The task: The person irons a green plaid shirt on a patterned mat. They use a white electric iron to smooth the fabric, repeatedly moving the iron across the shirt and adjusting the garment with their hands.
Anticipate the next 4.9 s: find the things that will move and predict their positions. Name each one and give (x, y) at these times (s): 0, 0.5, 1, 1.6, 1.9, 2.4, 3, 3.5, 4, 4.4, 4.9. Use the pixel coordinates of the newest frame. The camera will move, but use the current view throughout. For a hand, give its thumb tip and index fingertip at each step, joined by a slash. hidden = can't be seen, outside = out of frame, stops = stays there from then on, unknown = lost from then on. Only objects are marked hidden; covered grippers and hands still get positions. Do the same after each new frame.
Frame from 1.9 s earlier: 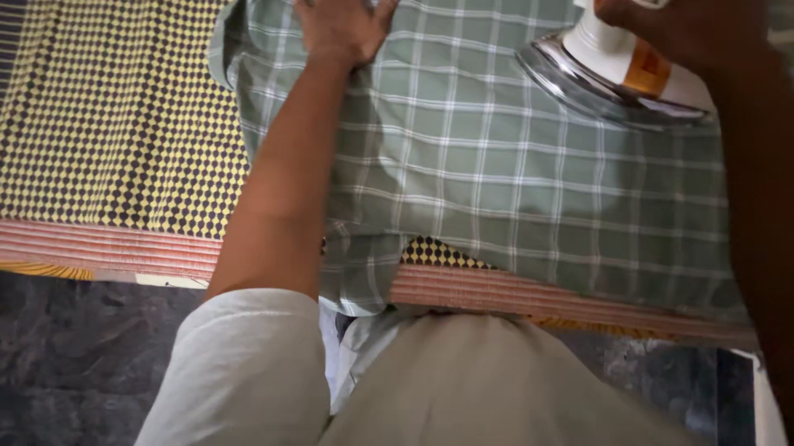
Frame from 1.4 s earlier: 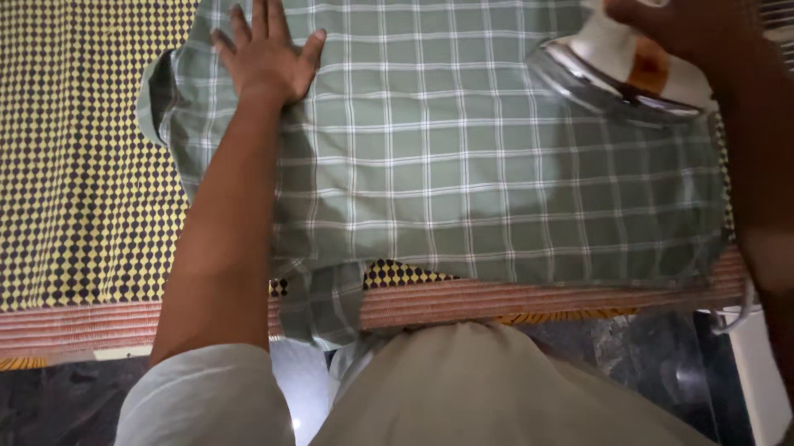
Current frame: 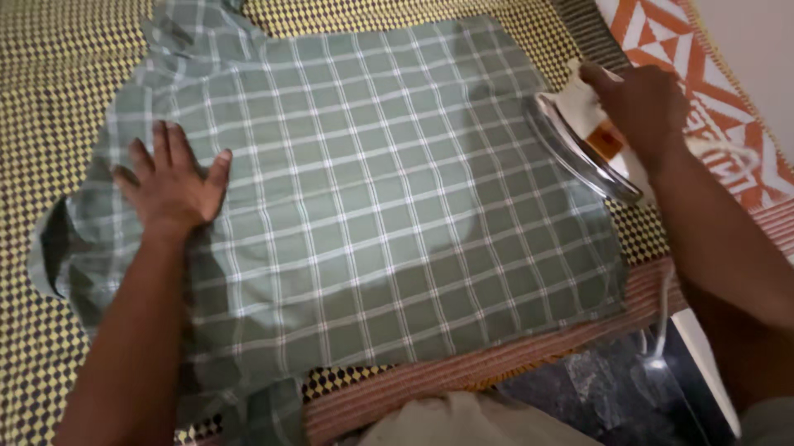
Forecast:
white electric iron: (591, 136) (505, 112) (502, 94) (505, 82) (501, 85) (504, 83) (499, 90) (355, 116) (373, 91) (364, 94) (285, 114)
left hand: (226, 155)/(171, 125) (233, 154)/(176, 123) (237, 155)/(180, 124) (235, 155)/(176, 123) (234, 156)/(175, 123) (231, 155)/(171, 122) (213, 149)/(157, 114) (218, 154)/(162, 119) (213, 156)/(157, 120) (212, 156)/(155, 120) (214, 165)/(138, 121)
right hand: (588, 85)/(613, 95) (500, 70)/(527, 78) (493, 63)/(500, 53) (495, 37)/(530, 34) (490, 43)/(523, 36) (493, 44)/(525, 36) (484, 52)/(515, 41) (325, 103)/(342, 65) (341, 77)/(369, 51) (335, 89)/(354, 46) (258, 113)/(271, 71)

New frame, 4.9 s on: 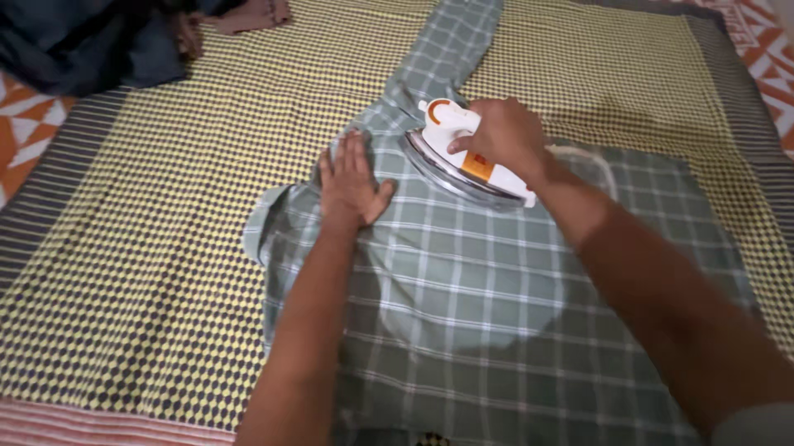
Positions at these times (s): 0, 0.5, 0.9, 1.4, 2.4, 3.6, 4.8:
white electric iron: (469, 159) (445, 145) (458, 156) (454, 149) (451, 146) (462, 159) (511, 234)
green plaid shirt: (496, 285) (496, 285) (499, 292) (504, 284) (505, 289) (503, 287) (495, 261)
left hand: (393, 181)/(356, 134) (378, 175)/(343, 129) (360, 121)/(349, 125) (362, 115)/(355, 123) (362, 116)/(353, 123) (357, 116)/(348, 127) (252, 192)/(238, 212)
right hand: (451, 152)/(471, 124) (428, 144)/(440, 106) (442, 156)/(462, 122) (438, 147)/(454, 118) (438, 150)/(444, 114) (452, 162)/(454, 132) (495, 227)/(513, 209)

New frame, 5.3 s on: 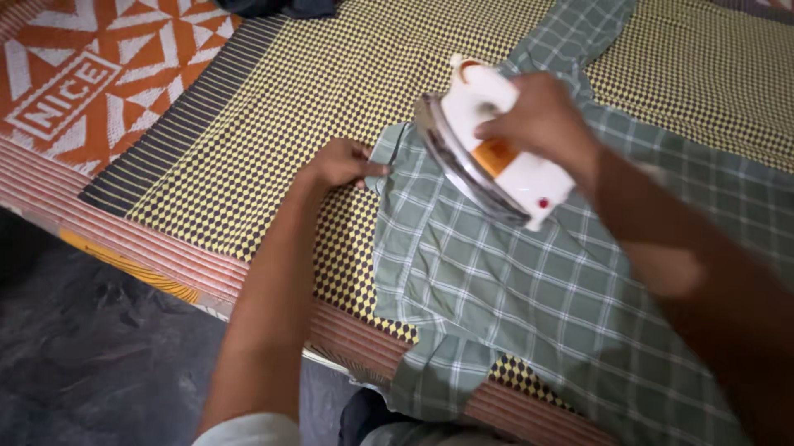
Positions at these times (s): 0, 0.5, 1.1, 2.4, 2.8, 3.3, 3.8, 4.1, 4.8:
white electric iron: (490, 149) (449, 149) (436, 144) (444, 152) (444, 153) (446, 153) (463, 142) (466, 145) (456, 175)
green plaid shirt: (589, 248) (611, 243) (583, 217) stops
left hand: (386, 171)/(373, 171) (383, 181)/(371, 158) (310, 112)/(302, 107) (320, 99)/(303, 112) (381, 160)/(330, 111) (379, 176)/(328, 111) (374, 179)/(327, 111) (376, 172)/(328, 111) (382, 196)/(362, 205)
right hand: (481, 133)/(496, 113) (430, 124)/(454, 106) (421, 134)/(422, 112) (434, 136)/(441, 113) (435, 135)/(439, 105) (440, 133)/(445, 111) (457, 121)/(464, 95) (456, 129)/(464, 93) (445, 169)/(452, 144)

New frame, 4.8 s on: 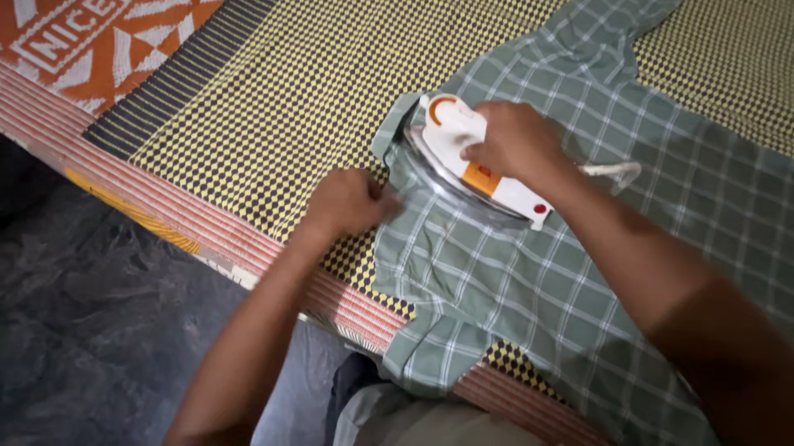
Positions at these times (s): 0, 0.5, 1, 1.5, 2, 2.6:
white electric iron: (475, 170) (469, 182) (507, 162) (480, 197) (472, 209) (466, 256)
green plaid shirt: (605, 229) (607, 234) (607, 237) (609, 232) (614, 239) (617, 262)
left hand: (394, 188)/(371, 194) (392, 206)/(376, 217) (388, 200)/(376, 214) (391, 140)/(377, 147) (390, 135)/(388, 134) (392, 137)/(390, 140)
right hand: (464, 164)/(474, 135) (459, 173)/(467, 144) (482, 134)/(493, 126) (467, 189)/(480, 161) (454, 201)/(457, 173) (446, 251)/(458, 230)

